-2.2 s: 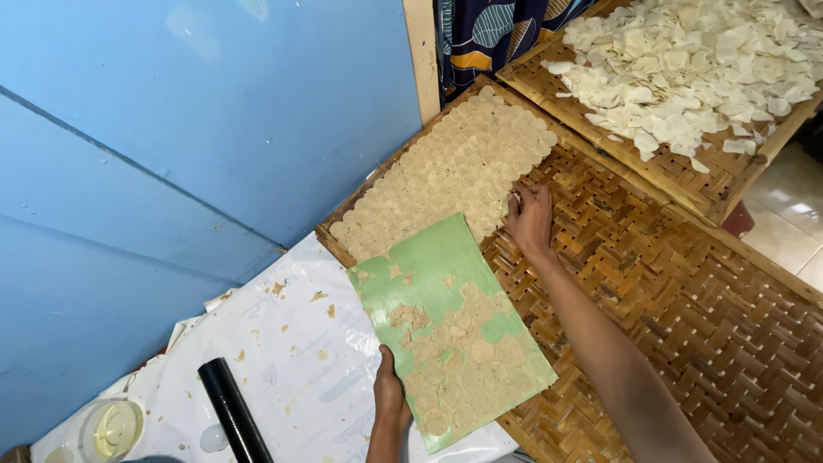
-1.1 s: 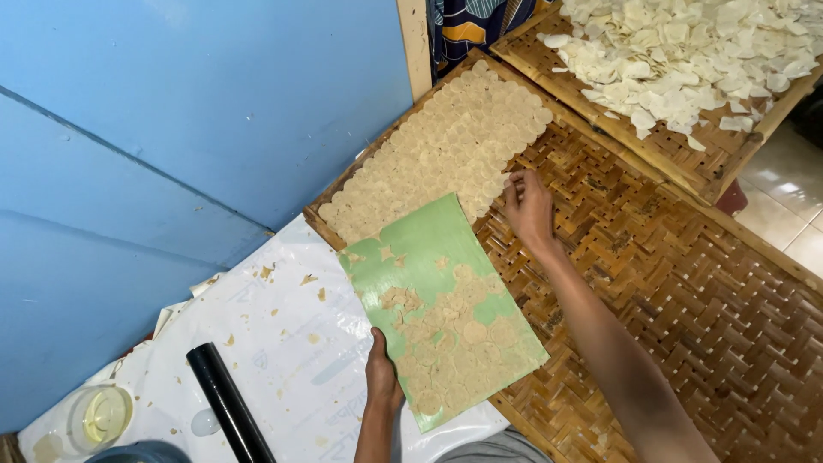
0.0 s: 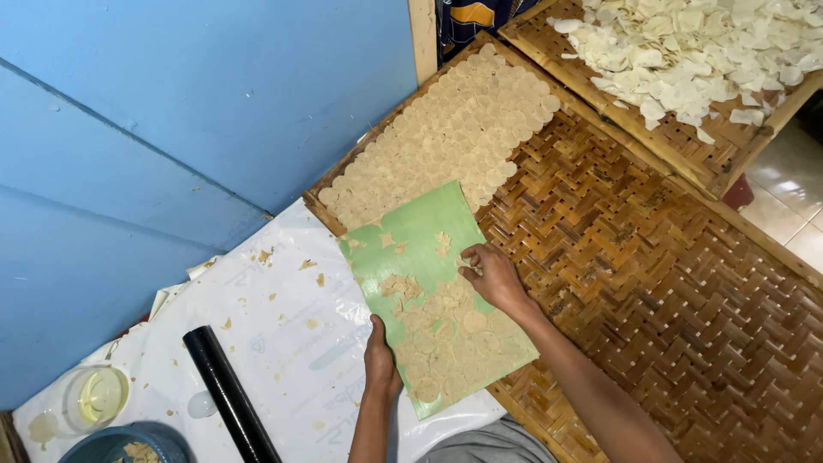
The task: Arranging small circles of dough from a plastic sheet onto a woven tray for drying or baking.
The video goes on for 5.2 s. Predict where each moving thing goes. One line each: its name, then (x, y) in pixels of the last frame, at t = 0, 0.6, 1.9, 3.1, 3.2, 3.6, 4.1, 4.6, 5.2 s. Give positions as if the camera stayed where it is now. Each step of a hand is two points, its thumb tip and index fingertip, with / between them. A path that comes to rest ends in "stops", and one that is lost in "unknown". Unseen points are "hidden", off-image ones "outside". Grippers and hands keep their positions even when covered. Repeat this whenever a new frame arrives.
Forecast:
green plastic sheet: (436, 298) (439, 298) (442, 296) (444, 261) (445, 260) (442, 260) (442, 257) (434, 245) (437, 249)
small dough circle: (465, 264) (465, 261) (499, 178) hidden hidden hidden hidden hidden hidden
small dough circle: hidden hidden hidden (504, 226) (507, 217) (515, 150) (525, 134) hidden hidden
left hand: (374, 317)/(397, 309) (374, 317)/(397, 312) (377, 315)/(401, 309) (382, 283)/(406, 275) (384, 279)/(408, 271) (383, 278)/(404, 271) (383, 278)/(406, 271) (384, 276)/(406, 265) (383, 274)/(406, 264)
right hand: (462, 271)/(466, 259) (468, 261)/(470, 255) (504, 181)/(505, 171) (508, 229)/(511, 223) (512, 221)/(516, 215) (515, 155)/(514, 150) (529, 135)/(533, 124) (488, 227)/(486, 216) (483, 219)/(483, 204)

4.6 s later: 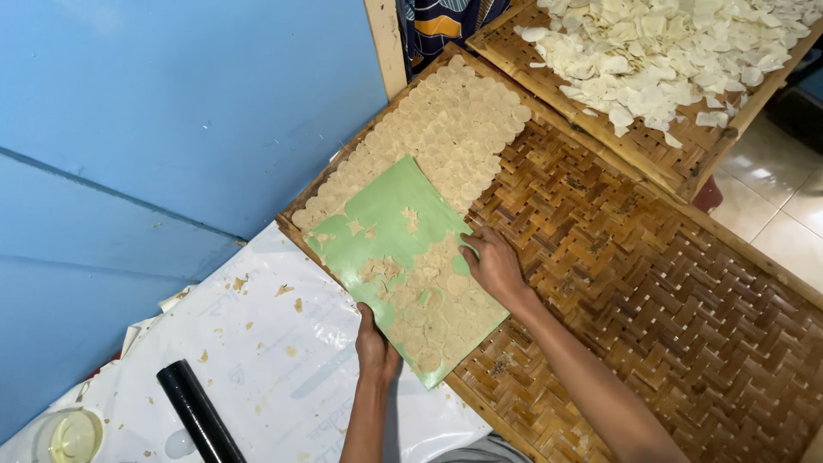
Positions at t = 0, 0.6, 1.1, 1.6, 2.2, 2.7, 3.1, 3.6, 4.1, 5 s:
small dough circle: hidden hidden (457, 246) (459, 247) (485, 214) (504, 152) (507, 153) (507, 153) (507, 153) hidden
small dough circle: hidden hidden hidden hidden hidden hidden hidden (462, 282) (465, 275) (519, 143)
right hand: (464, 250)/(462, 238) (460, 242)/(459, 227) (458, 248)/(460, 236) (454, 246)/(457, 241) (487, 213)/(490, 209) (506, 157)/(506, 151) (504, 164)/(513, 146) (465, 286)/(462, 275) (467, 283)/(467, 270) (523, 144)/(525, 141)

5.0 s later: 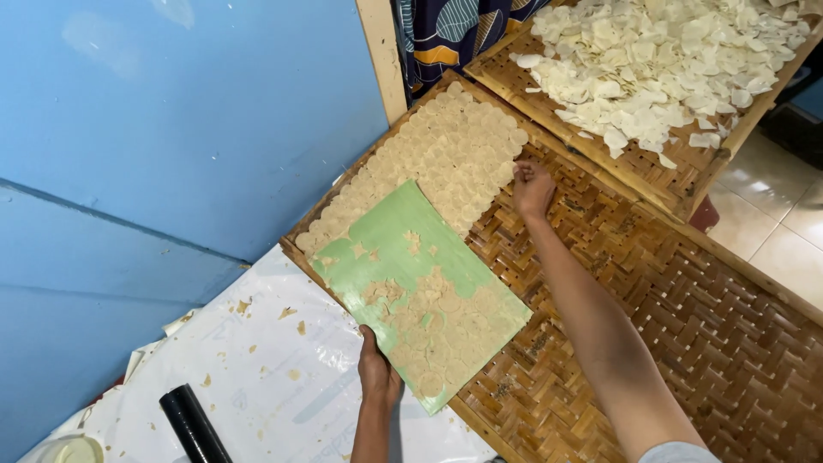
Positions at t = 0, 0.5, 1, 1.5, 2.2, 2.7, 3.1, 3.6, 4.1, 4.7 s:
small dough circle: hidden hidden hidden (498, 308) (507, 266) (519, 197) (528, 162) stops
right hand: (516, 166)/(518, 164) (517, 189)/(521, 180) (499, 316)/(499, 299) (501, 320)/(503, 314) (518, 263)/(516, 264) (526, 193)/(527, 192) (535, 157)/(535, 158) (494, 244)/(488, 238) (458, 292)/(455, 281) (447, 283)/(454, 268)

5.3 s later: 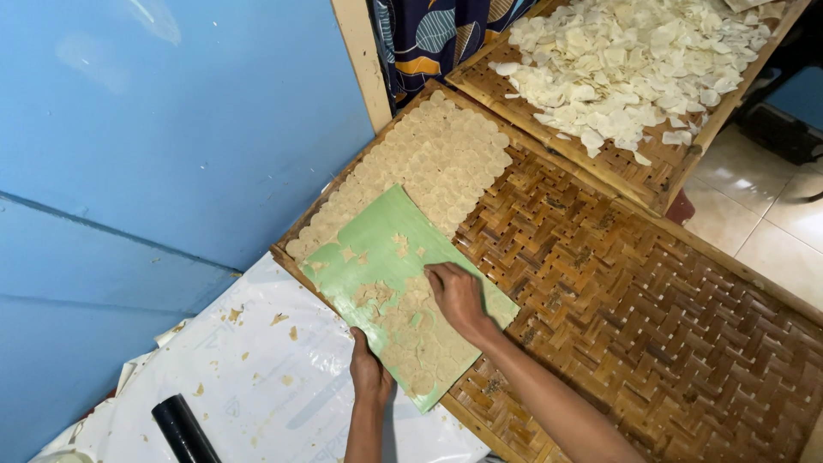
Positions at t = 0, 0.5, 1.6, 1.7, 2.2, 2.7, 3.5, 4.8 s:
small dough circle: hidden hidden hidden hidden (435, 294) (435, 294) (436, 277) (516, 153)
right hand: (434, 274)/(430, 268) (424, 306)/(425, 287) (434, 289)/(432, 278) (434, 292)/(432, 281) (434, 291)/(435, 287) (443, 283)/(436, 273) (442, 270)/(440, 268) (524, 154)/(524, 149)

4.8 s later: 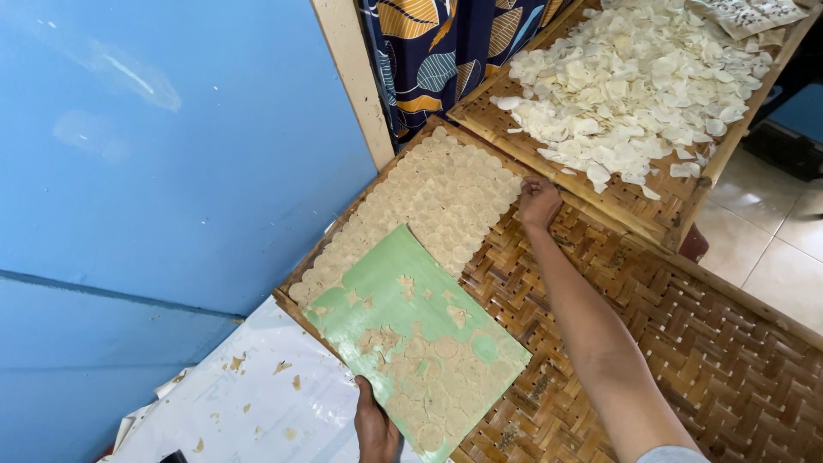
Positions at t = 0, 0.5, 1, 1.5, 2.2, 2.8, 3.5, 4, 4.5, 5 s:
small dough circle: hidden hidden (478, 344) (460, 344) (509, 234) (537, 185) stops
small dough circle: hidden hidden hidden hidden hidden hidden hidden (437, 376) (451, 354) (463, 310)
right hand: (527, 184)/(527, 179) (519, 205)/(520, 200) (484, 347)/(477, 336) (454, 349)/(458, 340) (516, 233)/(515, 228) (549, 185)/(550, 181) (454, 377)/(447, 364) (441, 383)/(438, 369) (451, 365)/(456, 351) (471, 308)/(471, 301)

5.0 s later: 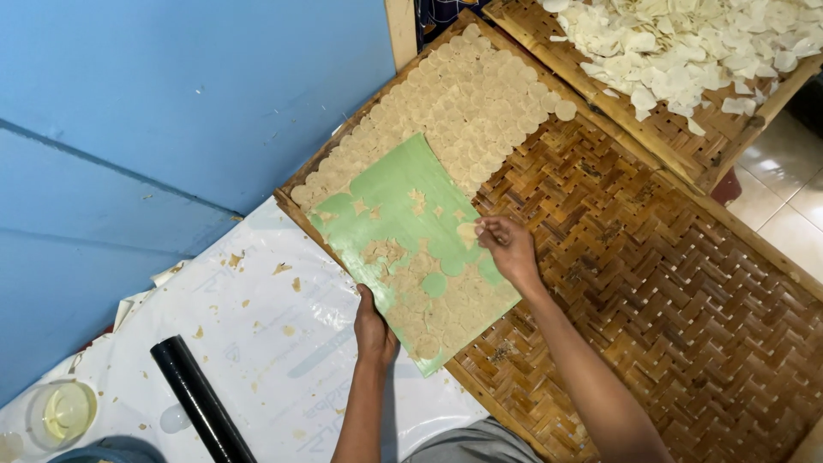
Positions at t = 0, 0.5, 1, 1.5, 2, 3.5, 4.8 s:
small dough circle: (468, 231) (544, 122) stops
small dough circle: hidden hidden hidden (429, 267) (446, 254) (525, 147) (542, 133)
right hand: (477, 230)/(477, 223) (551, 122)/(555, 120) (542, 138)/(556, 129) (425, 270)/(425, 256) (439, 259)/(446, 250) (531, 145)/(534, 142) (511, 291)/(494, 276)

